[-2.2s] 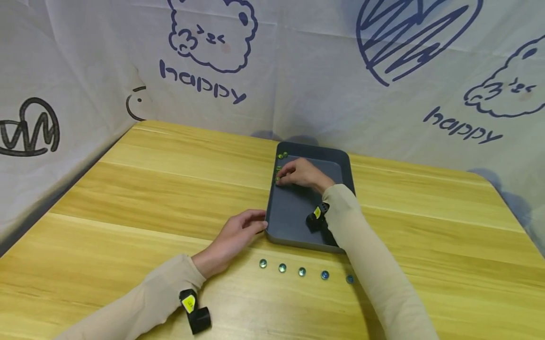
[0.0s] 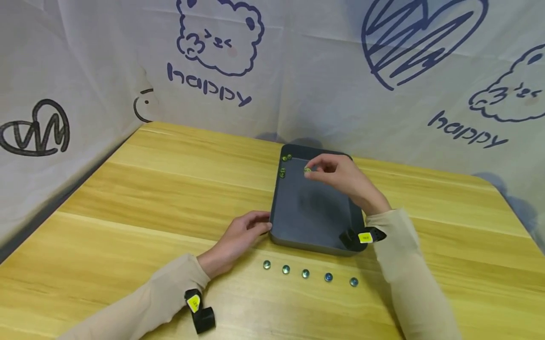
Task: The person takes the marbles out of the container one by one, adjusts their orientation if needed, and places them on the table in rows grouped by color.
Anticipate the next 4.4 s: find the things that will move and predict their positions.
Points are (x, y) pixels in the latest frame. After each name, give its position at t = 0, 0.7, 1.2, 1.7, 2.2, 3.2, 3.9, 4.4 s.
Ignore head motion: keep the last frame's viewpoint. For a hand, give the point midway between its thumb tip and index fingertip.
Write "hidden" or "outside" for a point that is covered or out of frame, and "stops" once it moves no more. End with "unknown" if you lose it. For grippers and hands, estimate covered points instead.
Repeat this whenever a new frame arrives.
yellow-green glass marble: (307, 170) (319, 166) (307, 180) (300, 195) (287, 216) (268, 267) (267, 281) (265, 294)
right hand: (301, 171) (312, 169) (302, 181) (296, 197) (284, 216) (264, 265) (262, 279) (261, 289)

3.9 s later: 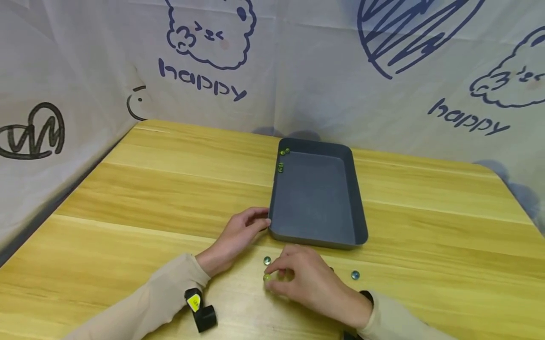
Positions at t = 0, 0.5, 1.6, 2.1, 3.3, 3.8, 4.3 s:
yellow-green glass marble: (267, 278) (265, 291) (262, 285) stops

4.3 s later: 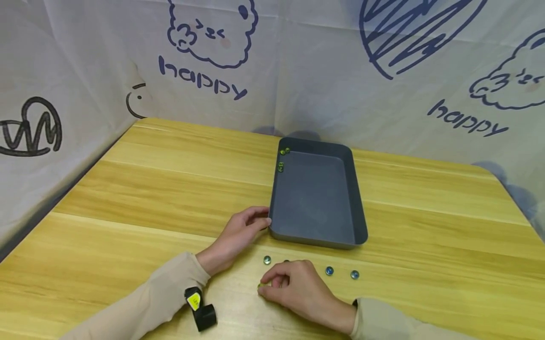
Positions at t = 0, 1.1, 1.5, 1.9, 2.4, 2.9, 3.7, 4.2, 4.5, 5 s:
right hand: (258, 282) (260, 277) (278, 239) (295, 206) (300, 183) (295, 171) (282, 162) (282, 166) stops

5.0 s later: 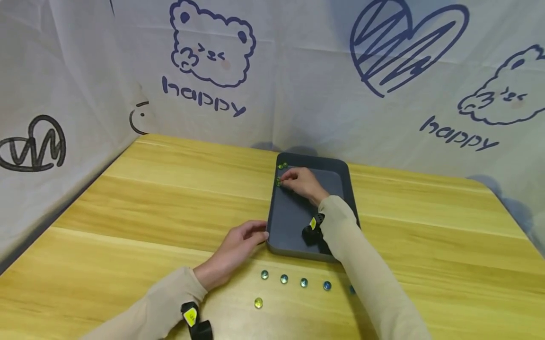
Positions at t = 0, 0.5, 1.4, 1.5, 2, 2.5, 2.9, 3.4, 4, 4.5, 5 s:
yellow-green glass marble: (279, 184) (280, 185) (279, 186) (279, 186) (279, 185) (279, 184) (279, 182) (281, 180) (283, 176) (289, 169) (293, 168)
right hand: (279, 181) (277, 183) (277, 185) (276, 185) (277, 185) (276, 183) (277, 181) (278, 178) (281, 175) (285, 168) (290, 168)

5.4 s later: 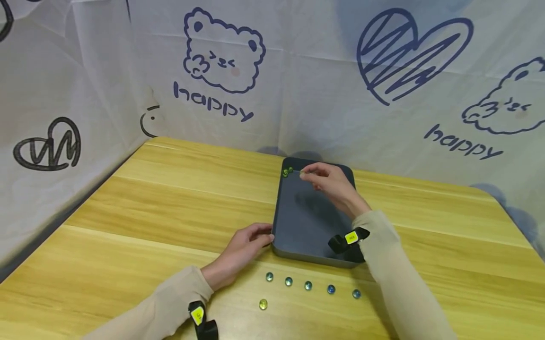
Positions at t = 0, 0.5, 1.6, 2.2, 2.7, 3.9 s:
yellow-green glass marble: (302, 175) (302, 177) (316, 183) (313, 189) (314, 197) (315, 221)
right hand: (297, 174) (298, 178) (311, 183) (307, 189) (309, 198) (309, 221)

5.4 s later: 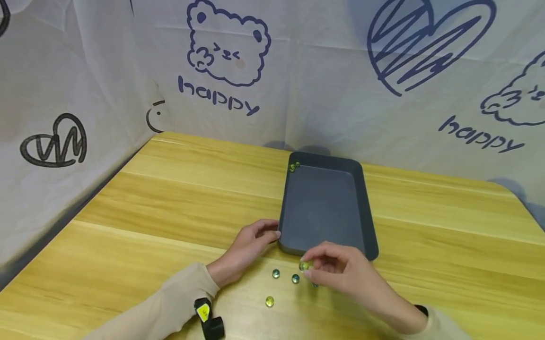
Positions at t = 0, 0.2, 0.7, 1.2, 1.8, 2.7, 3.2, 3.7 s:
yellow-green glass marble: (304, 265) (303, 270) (301, 289) (298, 305) (296, 318) (293, 313) stops
right hand: (300, 260) (300, 265) (298, 282) (293, 297) (290, 312) (286, 308) stops

